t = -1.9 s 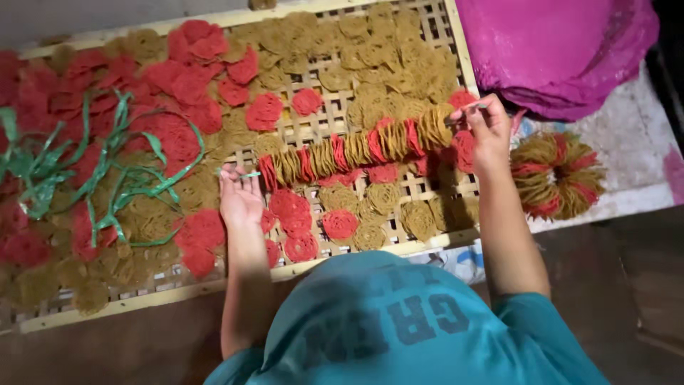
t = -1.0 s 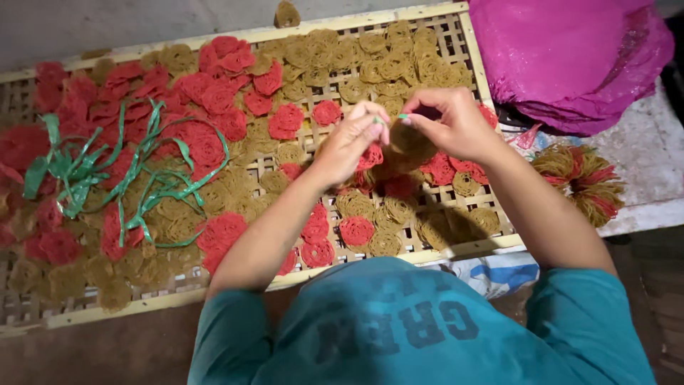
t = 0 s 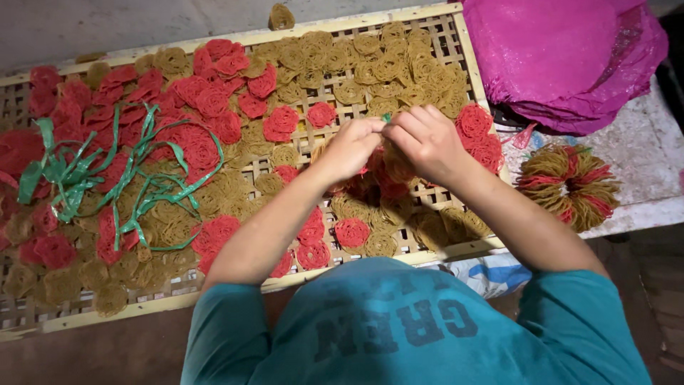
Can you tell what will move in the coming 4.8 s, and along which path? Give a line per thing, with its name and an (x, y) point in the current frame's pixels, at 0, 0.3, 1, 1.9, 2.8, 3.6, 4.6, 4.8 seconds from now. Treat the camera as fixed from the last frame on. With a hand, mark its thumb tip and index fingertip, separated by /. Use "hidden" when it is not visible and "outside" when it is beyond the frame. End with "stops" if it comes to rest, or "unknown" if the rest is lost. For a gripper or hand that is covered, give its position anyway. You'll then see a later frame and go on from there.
string of red and brown crackers: (391, 160) (395, 159) (363, 159) (356, 147) (366, 144) (374, 170) (377, 152) (382, 142)
left hand: (379, 137)/(393, 138) (381, 142)/(387, 128) (383, 129)/(386, 124) (330, 128)/(319, 123) (331, 134)/(336, 132) (379, 141)/(388, 136) (372, 137)/(380, 119) (380, 132)/(384, 123)
right hand: (392, 141)/(390, 128) (397, 131)/(404, 117) (396, 136)/(396, 109) (386, 130)/(387, 137) (410, 136)/(412, 142) (395, 122)/(393, 116) (388, 134)/(385, 123) (386, 132)/(390, 128)

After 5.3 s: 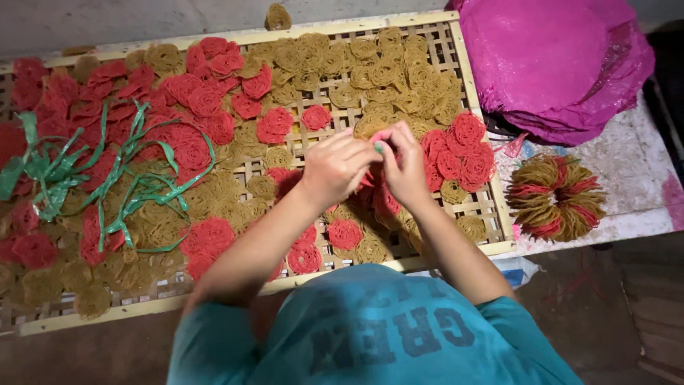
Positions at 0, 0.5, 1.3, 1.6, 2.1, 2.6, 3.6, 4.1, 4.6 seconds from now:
string of red and brown crackers: (369, 171) (359, 190) (365, 190) (363, 193) (355, 189) (356, 188) (355, 214) (358, 204) (355, 202)
left hand: (371, 160)/(376, 156) (365, 154)/(371, 149) (332, 167)/(316, 166) (328, 179)/(315, 175) (333, 153)/(365, 165) (289, 163)/(331, 166) (327, 171)/(352, 178) (313, 179)/(342, 188) (315, 178)/(344, 189)
right hand: (381, 142)/(378, 143) (378, 162)/(380, 154) (401, 177)/(408, 180) (393, 190)/(397, 194) (369, 186)/(364, 179) (387, 196)/(399, 160) (339, 183)/(332, 172) (392, 221)/(391, 164) (377, 236)/(391, 158)

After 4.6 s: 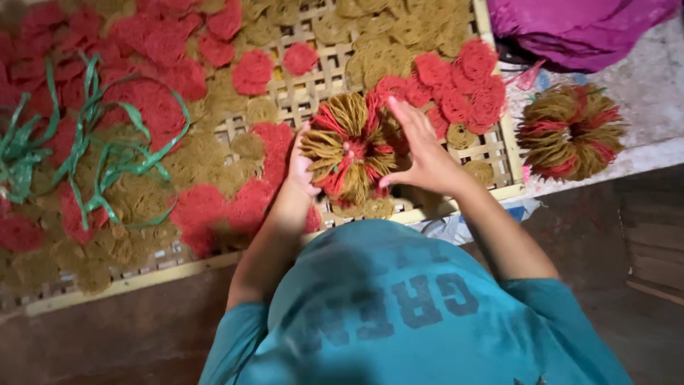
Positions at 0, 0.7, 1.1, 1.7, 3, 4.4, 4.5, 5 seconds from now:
string of red and brown crackers: (351, 149) (634, 113) (617, 103) (633, 75) (652, 78) hidden hidden (439, 218)
green plastic string: hidden hidden hidden hidden hidden (232, 130) (279, 104) (363, 109)
left hand: (304, 120)/(337, 132) (396, 115)/(411, 95) (351, 133)/(356, 116) (542, 41)/(547, 35) (361, 119)/(357, 101) (260, 180)/(222, 151) (279, 163)/(241, 127) (256, 175)/(254, 155)
right hand: (377, 189)/(390, 97) (667, 133)/outside (553, 116)/(615, 66) outside (583, 139)/(643, 82) (265, 136)/(264, 132) (279, 132)/(278, 127) outside

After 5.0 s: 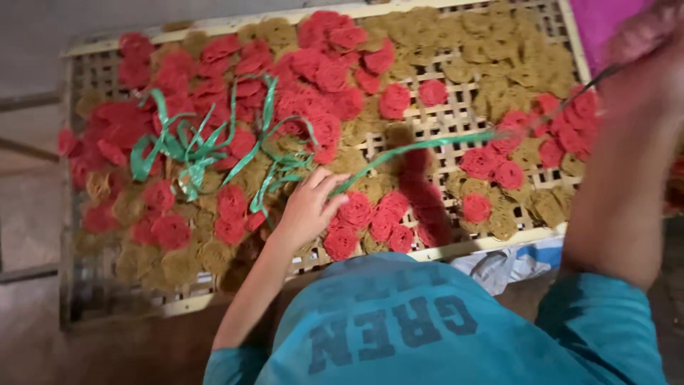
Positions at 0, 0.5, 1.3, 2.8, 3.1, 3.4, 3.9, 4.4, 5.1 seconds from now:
green plastic string: (449, 140) (400, 153) (392, 140) hidden (540, 154) (490, 183) (477, 170) (542, 120) (592, 137)
heap of brown crackers: (502, 48) (502, 48) (502, 48) (502, 48) (502, 48) (502, 48) (502, 48) outside (459, 112)
left hand: (348, 192)/(348, 174) (395, 159)/(389, 149) (385, 155)/(377, 146) (150, 131)/(109, 104) (380, 168)/(371, 143) (444, 197)/(452, 185) (461, 151)/(456, 156) outside outside/(429, 1)
right hand: outside/(648, 35) (406, 154)/(409, 148) (397, 147)/(400, 142) unknown

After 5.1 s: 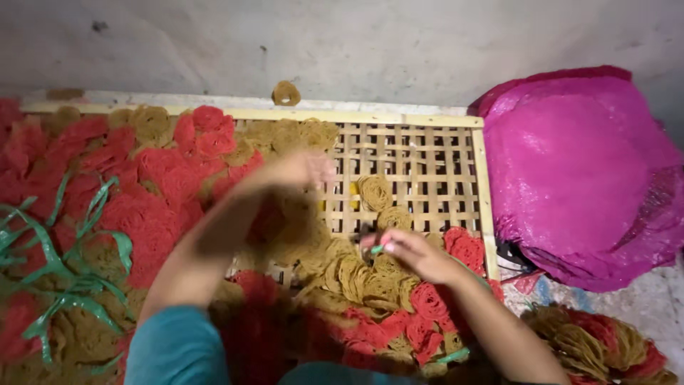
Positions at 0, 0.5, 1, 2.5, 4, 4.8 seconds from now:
green plastic string: (453, 355) (426, 245) (395, 203) (353, 263) (370, 266) (369, 265)
heap of brown crackers: (358, 276) (358, 276) (328, 270) stops
left hand: (324, 173)/(329, 173) (285, 121)/(290, 117) (317, 233)/(303, 202) (288, 303)/(300, 271) (331, 315)/(341, 290) (313, 312)/(314, 287)
right hand: (387, 235)/(378, 240) (347, 213)/(344, 218) (310, 212)/(306, 211) (299, 305)/(299, 297) (353, 302)/(353, 299) (338, 304)/(341, 301)

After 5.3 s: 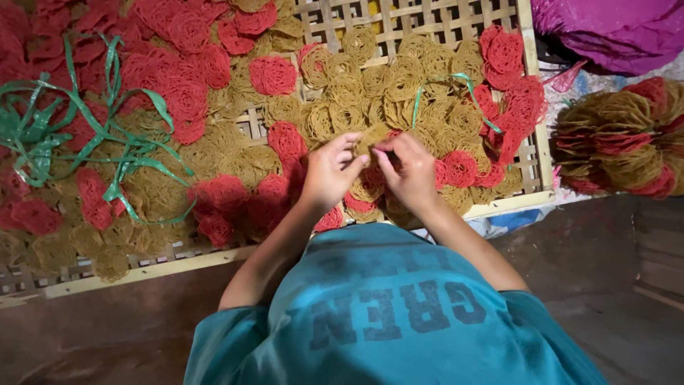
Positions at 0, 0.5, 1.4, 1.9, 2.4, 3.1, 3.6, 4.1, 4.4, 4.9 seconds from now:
green plastic string: (421, 92) (419, 95) (416, 103) (416, 102) (414, 97) (412, 111) (414, 113) (413, 110) (413, 114) (407, 122)
round brown cracker: (371, 140) (383, 165) hidden hidden hidden hidden hidden hidden hidden hidden
round brown cracker: hidden hidden (350, 130) (367, 134) (377, 149) hidden hidden hidden hidden hidden
round brown cracker: hidden hidden hidden hidden hidden (328, 132) (361, 137) (375, 145) (395, 151) (391, 162)
left hand: (365, 158)/(362, 137) (370, 165)/(376, 161) (356, 141)/(340, 118) (352, 134)/(361, 120) (367, 145)/(381, 137) (340, 142)/(320, 118) (349, 144)/(342, 144) (366, 152)/(366, 152) (380, 161)/(382, 157) (381, 152)/(383, 145)
right hand: (376, 151)/(381, 147) (395, 162)/(393, 152) (379, 145)/(380, 138) (378, 148)/(382, 143) (384, 152)/(391, 130) (402, 152)/(405, 153) (378, 152)/(383, 150) (381, 153)/(386, 151) (402, 158)/(401, 154) (409, 157)/(406, 142)

